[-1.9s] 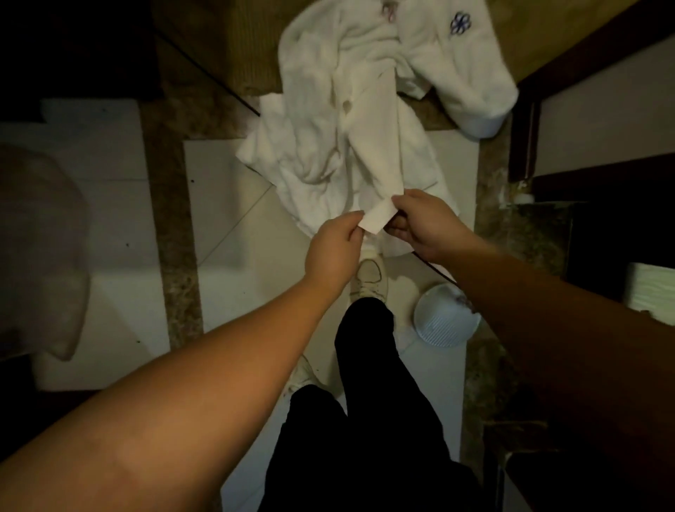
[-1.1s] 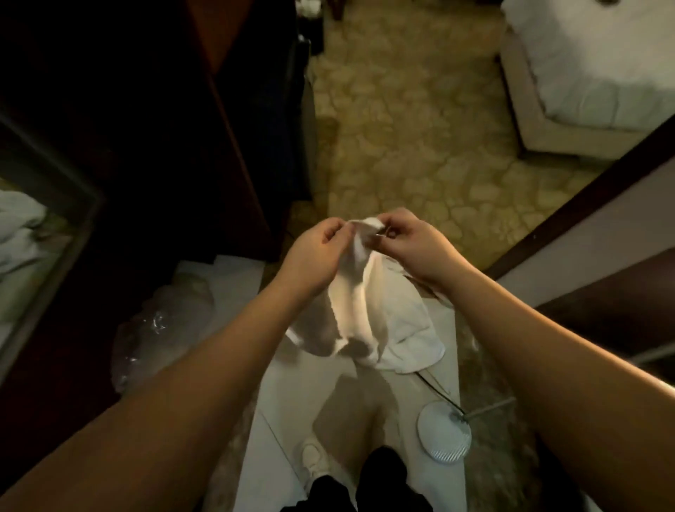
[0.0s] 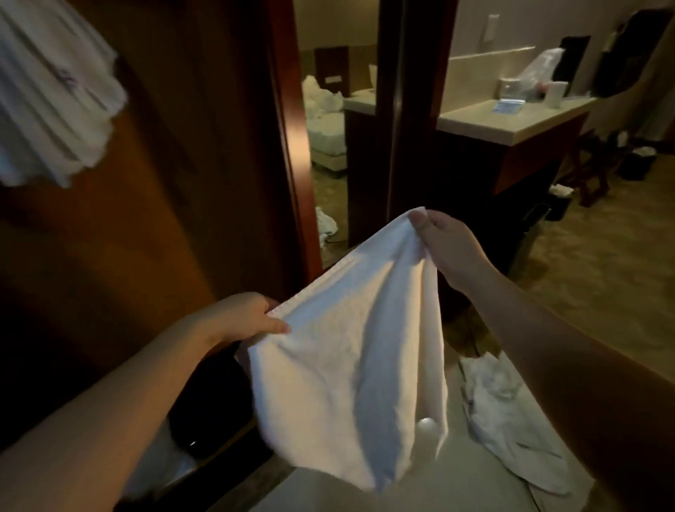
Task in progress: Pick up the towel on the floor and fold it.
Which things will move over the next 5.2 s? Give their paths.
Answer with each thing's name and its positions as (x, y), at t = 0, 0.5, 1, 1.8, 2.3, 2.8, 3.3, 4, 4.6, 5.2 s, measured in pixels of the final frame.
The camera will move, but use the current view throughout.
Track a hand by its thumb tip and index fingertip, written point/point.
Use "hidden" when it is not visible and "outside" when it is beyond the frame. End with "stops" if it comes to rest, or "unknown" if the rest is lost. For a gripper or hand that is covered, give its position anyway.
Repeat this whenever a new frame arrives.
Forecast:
white towel with red flower: (353, 359) (102, 461) outside outside outside outside outside outside outside outside
left hand: (289, 328)/(281, 328) outside outside outside outside outside outside outside outside outside
right hand: (410, 208)/(401, 230) (219, 259)/(225, 264) (117, 300)/(131, 314) outside outside outside outside outside outside outside

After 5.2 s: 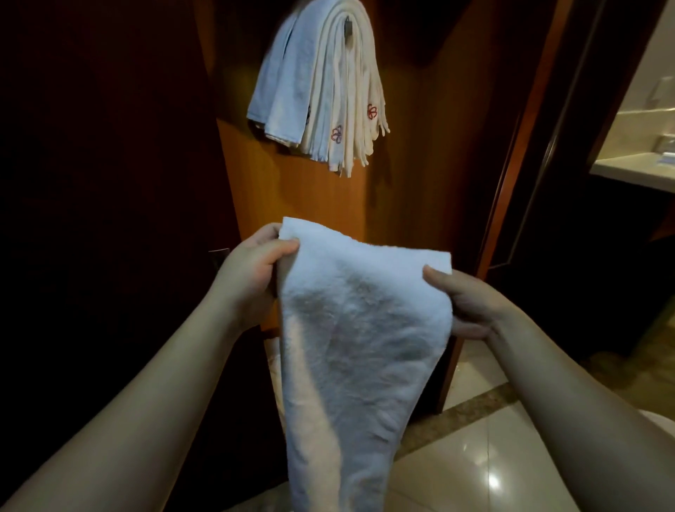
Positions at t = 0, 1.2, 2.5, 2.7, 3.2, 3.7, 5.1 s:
white towel with red flower: (353, 354) (356, 416) (366, 369) (379, 372) (395, 328) (373, 336) (395, 287)
left hand: (295, 244)/(305, 236) (344, 354)/(357, 360) (355, 280)/(336, 258) (351, 252)/(354, 238) (396, 299)/(400, 284) (360, 211)/(350, 219) (381, 342)/(385, 320)
right hand: (418, 267)/(387, 267) (362, 352)/(345, 355) (377, 256)/(360, 291) (402, 219)/(384, 273) (445, 122)/(390, 164) (412, 268)/(354, 289) (431, 148)/(395, 170)

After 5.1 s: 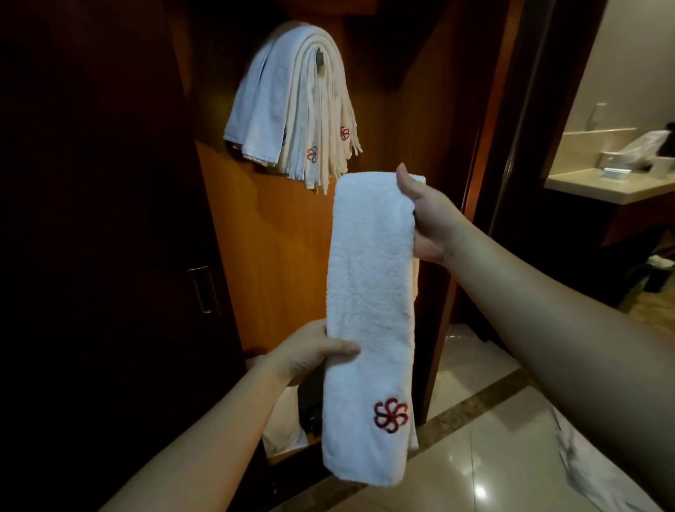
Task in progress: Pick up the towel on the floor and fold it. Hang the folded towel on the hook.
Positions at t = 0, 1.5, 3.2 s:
white towel with red flower: (371, 296) (337, 132) (320, 10)
left hand: (360, 349)/(364, 329) (289, 171)/(304, 173) outside/(280, 18)
right hand: (397, 168)/(367, 188) (381, 86)/(389, 111) (362, 3)/(355, 9)

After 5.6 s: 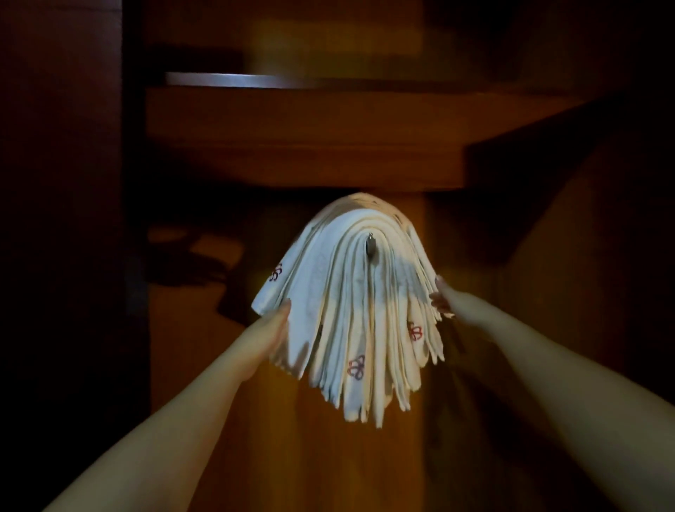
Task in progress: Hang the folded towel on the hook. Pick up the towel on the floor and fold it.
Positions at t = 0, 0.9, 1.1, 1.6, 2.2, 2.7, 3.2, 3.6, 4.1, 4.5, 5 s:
white towel with red flower: (356, 204) (17, 271) stops
left hand: (287, 300)/(285, 325) outside outside unknown
right hand: (433, 283)/(429, 302) outside unknown

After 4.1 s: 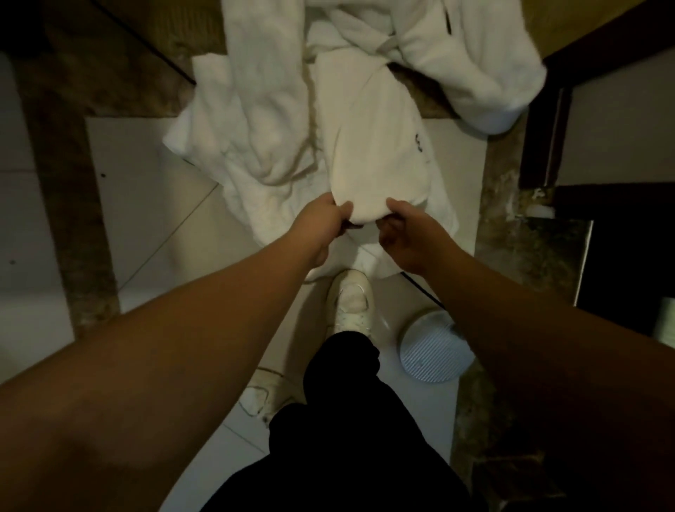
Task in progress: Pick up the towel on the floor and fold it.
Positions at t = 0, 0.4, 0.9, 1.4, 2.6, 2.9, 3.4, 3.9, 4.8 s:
white towel with purple flower and label: (372, 148) (325, 151) hidden hidden hidden hidden hidden hidden hidden
left hand: (349, 207)/(349, 198) (274, 228)/(294, 213) unknown
right hand: (384, 205)/(382, 206) (398, 177)/(405, 152) unknown

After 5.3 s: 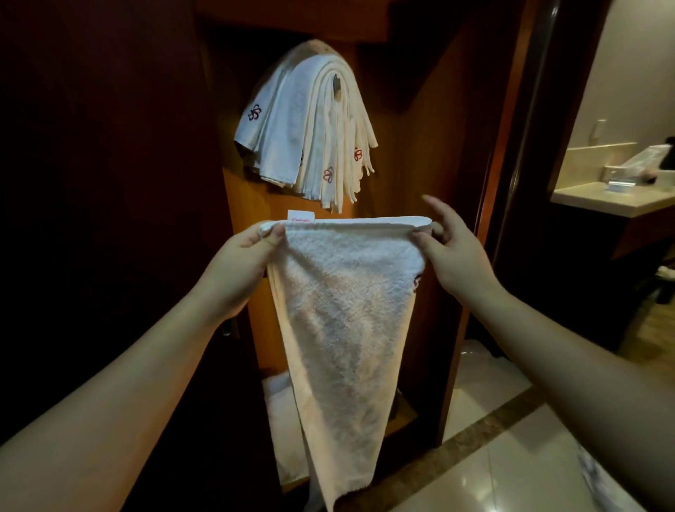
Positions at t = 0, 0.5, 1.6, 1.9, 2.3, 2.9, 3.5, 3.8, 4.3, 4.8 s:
white towel with purple flower and label: (343, 343) (368, 355) (371, 439) (368, 440) (362, 437) (374, 375) (385, 364) (356, 353) (360, 336) (375, 330)
left hand: (286, 221)/(302, 227) (296, 216)/(313, 229) (333, 362)/(342, 361) (355, 363)/(365, 363) (340, 337)/(380, 342) (351, 299)/(351, 281) (390, 264)/(388, 261) (360, 248)/(362, 245) (358, 228)/(359, 227) (367, 215)/(362, 216)
right hand: (412, 230)/(415, 208) (435, 218)/(432, 223) (388, 363)/(376, 370) (371, 366)/(355, 371) (361, 351)/(353, 349) (380, 259)/(361, 283) (423, 227)/(369, 246) (396, 307)/(369, 314) (374, 324)/(386, 302) (404, 302)/(403, 300)

